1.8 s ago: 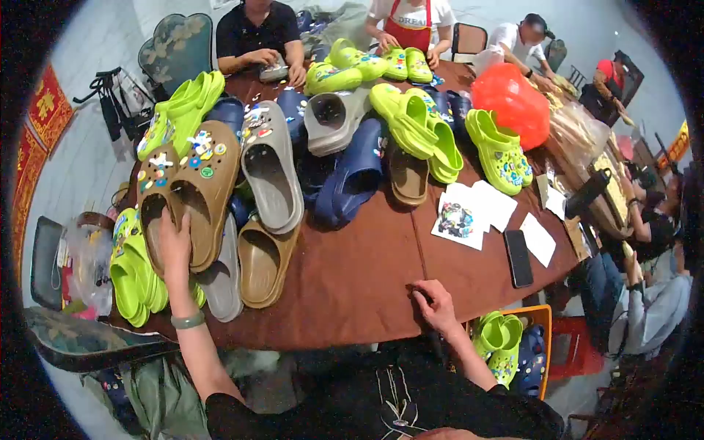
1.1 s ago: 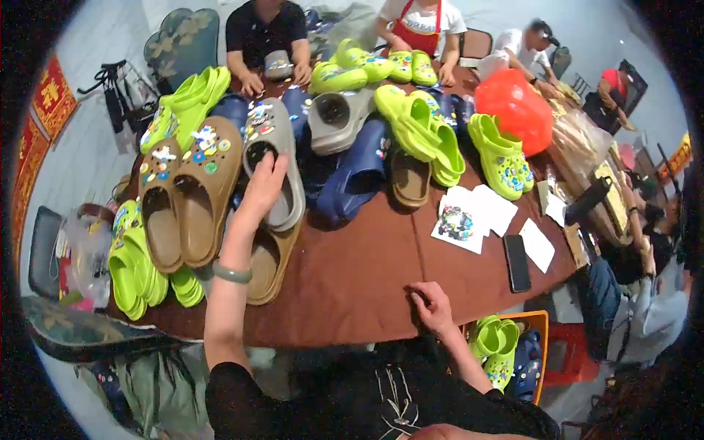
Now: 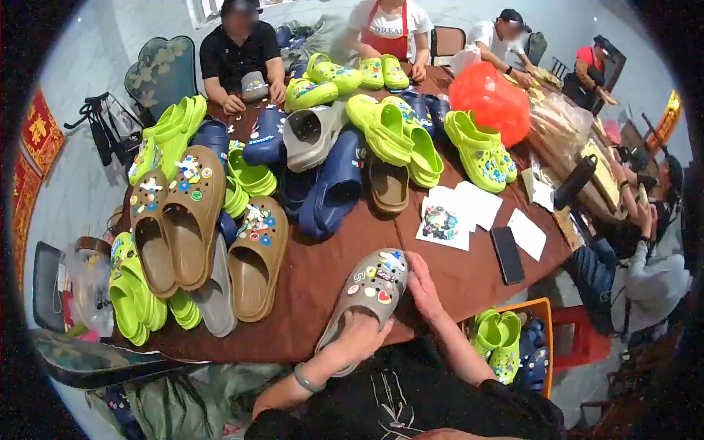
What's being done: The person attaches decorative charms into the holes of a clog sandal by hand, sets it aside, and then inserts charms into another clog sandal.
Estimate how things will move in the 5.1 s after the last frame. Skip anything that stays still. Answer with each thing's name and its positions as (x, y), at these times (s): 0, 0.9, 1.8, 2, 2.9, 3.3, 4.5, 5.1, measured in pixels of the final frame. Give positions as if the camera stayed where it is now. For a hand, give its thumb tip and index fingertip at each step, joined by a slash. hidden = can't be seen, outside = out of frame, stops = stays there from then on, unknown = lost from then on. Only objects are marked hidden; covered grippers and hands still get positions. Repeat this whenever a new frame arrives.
grey clog sandal: (364, 308) (360, 308) (361, 304) (360, 304) (356, 308) stops
white and blue cartoon charm: (393, 261) (381, 259) (379, 260) (377, 259) (393, 253) (399, 250) (391, 241) (391, 241)
round red heart charm: (384, 296) (382, 298) (379, 298) (378, 297) (376, 294) (371, 290) hidden hidden
round white and pink charm: (353, 289) (350, 293) (348, 293) (347, 291) (346, 288) (338, 287) (331, 285) (331, 287)
round plain white charm: (370, 291) (366, 298) (364, 297) (363, 295) (362, 291) (355, 290) (347, 287) (348, 288)
yellow ring charm: (371, 272) (364, 272) (362, 272) (361, 271) (359, 270) (352, 267) hidden hidden
number 5 charm: (359, 276) (354, 279) (353, 278) (352, 277) (351, 275) (342, 274) hidden hidden
dark lettering charm: (387, 275) (381, 274) (377, 275) (377, 274) (369, 270) (366, 268) hidden hidden
left hand: (393, 326)/(380, 311) (366, 317)/(377, 307) (365, 304)/(374, 296) (368, 310)/(374, 299) (367, 298)/(369, 278) (361, 300)/(363, 277) (355, 296)/(355, 283) (356, 305)/(359, 287)
right hand: (406, 278)/(408, 255) (396, 269)/(394, 250) (412, 266)/(407, 255) (393, 289)/(389, 283) (365, 261)/(376, 251) (383, 246)/(393, 250) (330, 273)/(338, 263) (333, 281)/(347, 276)

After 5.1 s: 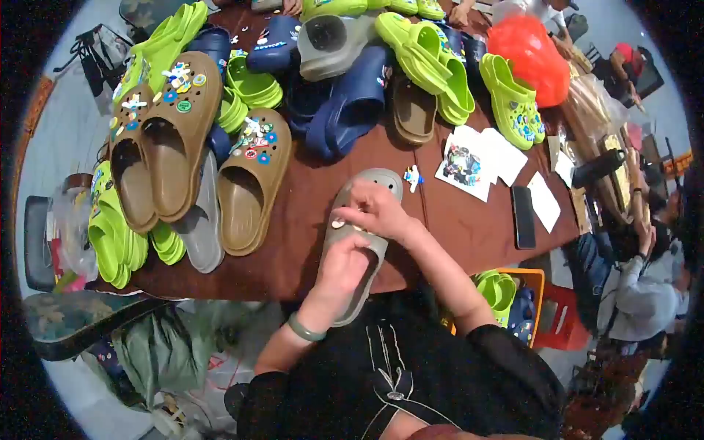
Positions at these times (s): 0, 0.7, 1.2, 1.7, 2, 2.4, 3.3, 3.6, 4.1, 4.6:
round red heart charm: hidden (375, 227) (376, 228) (375, 227) (376, 225) (377, 222) hidden hidden hidden (418, 200)
left hand: (365, 246)/(370, 225) (370, 238)/(375, 226) (371, 253)/(377, 240) (364, 241)/(370, 217) (361, 228)/(370, 207) (344, 220)/(364, 208) (365, 226)/(371, 210) (363, 230)/(371, 215) (366, 229)/(372, 212) (370, 255)/(375, 241)
right hand: (341, 215)/(357, 210) (373, 186)/(384, 204) (365, 203)/(374, 197) (375, 198)/(385, 201) (404, 172)/(408, 171) (399, 191)/(397, 186) (383, 203)/(379, 194) (379, 217)/(381, 207) (404, 208)/(410, 206) (366, 235)/(355, 220)

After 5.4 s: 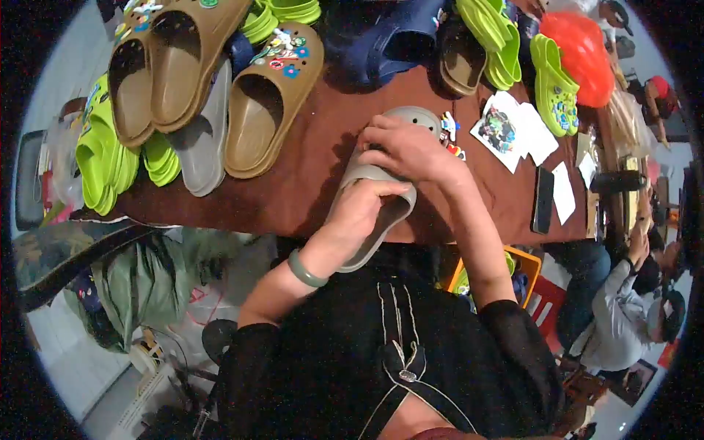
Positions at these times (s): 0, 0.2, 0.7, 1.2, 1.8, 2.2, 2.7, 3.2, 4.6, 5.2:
grey clog sandal: (382, 185) (385, 183) (383, 185) (374, 186) (364, 189) (362, 189) (362, 186) (364, 190) (360, 186) (359, 184)
white and blue cartoon charm: (449, 125) (449, 125) (449, 125) (448, 121) (411, 138) (397, 139) (393, 138) (407, 137) (399, 143) (397, 132)
left hand: (394, 187)/(407, 180) (392, 197)/(402, 187) (393, 183)/(402, 163) (376, 161)/(385, 149) (375, 160)/(387, 148) (380, 174)/(390, 151) (376, 166)/(387, 146) (371, 155)/(387, 143) (390, 190)/(402, 177) (376, 167)/(388, 158)
right hand: (365, 160)/(368, 145) (357, 150)/(367, 141) (419, 113)/(411, 112) (451, 127)/(458, 118) (413, 144)/(412, 134) (399, 142)/(402, 114) (390, 141)/(399, 118) (409, 144)/(414, 128) (395, 143)/(404, 110) (480, 127)/(478, 121)

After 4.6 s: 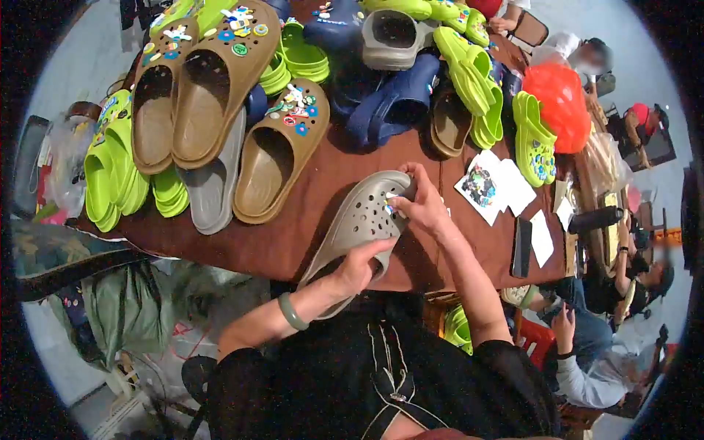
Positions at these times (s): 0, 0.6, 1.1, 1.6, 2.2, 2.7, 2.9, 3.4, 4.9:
white and blue cartoon charm: (393, 202) (394, 194) (398, 193) (392, 192) hidden hidden hidden hidden (380, 179)
round white and pink charm: hidden hidden hidden (414, 208) (366, 192) (367, 198) (367, 198) (368, 198) (348, 178)
left hand: (384, 243)/(394, 232) (373, 223)/(384, 216) (372, 227)/(383, 211) (374, 236)/(380, 234) (382, 247)/(386, 245) (385, 236)/(387, 229) (376, 253)/(387, 242) (363, 252)/(382, 244) (362, 231)/(374, 217)
right hand: (390, 202)/(399, 172) (464, 187)/(462, 181) (429, 204)/(438, 191) (413, 212)/(413, 201) (364, 193)/(363, 176) (367, 199)/(364, 175) (378, 201)/(373, 190) (387, 220)/(381, 207) (437, 215)/(449, 196)

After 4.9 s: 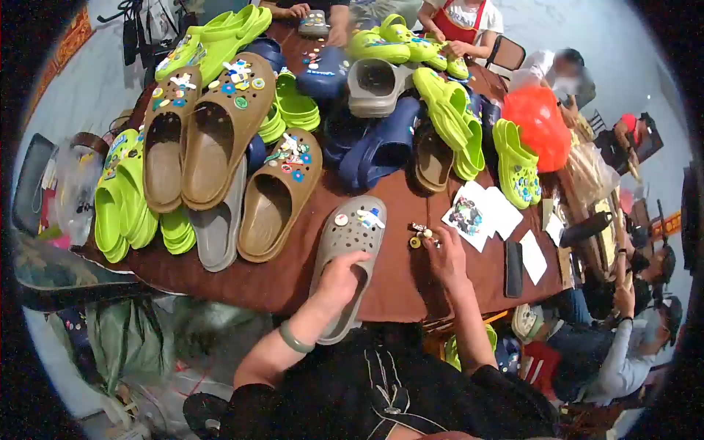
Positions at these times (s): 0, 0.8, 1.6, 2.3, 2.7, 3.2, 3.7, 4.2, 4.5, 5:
white and blue cartoon charm: (370, 218) (377, 220) (376, 220) (377, 222) (376, 221) (379, 220) (380, 222) (378, 218) (380, 222) (383, 223)
round red heart charm: hidden (425, 235) (375, 240) hidden hidden hidden (376, 236) stops
left hand: (357, 266)/(367, 253) (365, 255)/(368, 243) (367, 259)/(370, 252) (366, 263)/(369, 254) (368, 259)/(368, 244) (370, 257)/(370, 245) (369, 259)/(370, 246) (369, 259)/(369, 245) (369, 256)/(373, 248) (368, 263)/(373, 252)
right hand: (425, 247)/(435, 228) (425, 241)/(428, 232) (379, 241)/(377, 234) (379, 260)/(376, 245) (377, 263)/(375, 258) (384, 263)/(376, 241) (394, 261)/(376, 240) (377, 253)/(376, 249) (385, 264)/(375, 245) (432, 262)/(450, 243)

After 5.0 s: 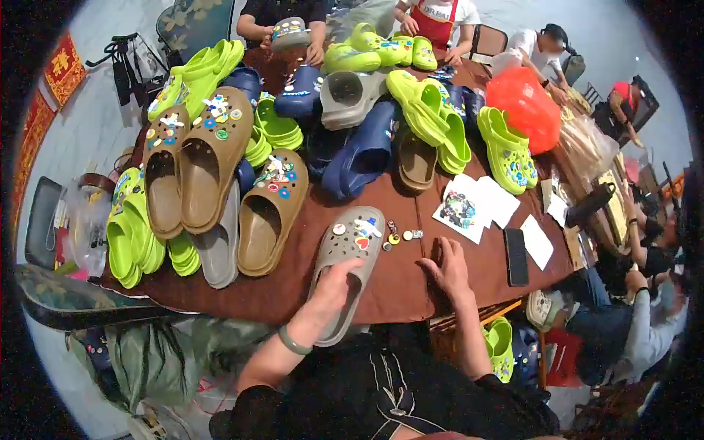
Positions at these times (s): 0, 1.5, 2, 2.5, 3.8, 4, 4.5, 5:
round white and pink charm: (339, 229) (357, 231) hidden hidden (353, 230) (352, 230) (350, 230) hidden
round plain white charm: (407, 235) (366, 249) (360, 251) hidden hidden hidden hidden hidden
left hand: (357, 267)/(361, 255) (360, 272)/(366, 267) (369, 282)/(374, 282) (358, 272)/(356, 271) (355, 265)/(354, 268) (354, 264)/(353, 267) (355, 266)/(354, 269) (355, 271)/(353, 282)
right hand: (425, 259)/(441, 238) (372, 251)/(369, 243) (369, 252)/(363, 245) (353, 258)/(352, 255) (360, 251)/(353, 245) (360, 253)/(351, 245) (361, 250)/(350, 243) (368, 254)/(355, 252)

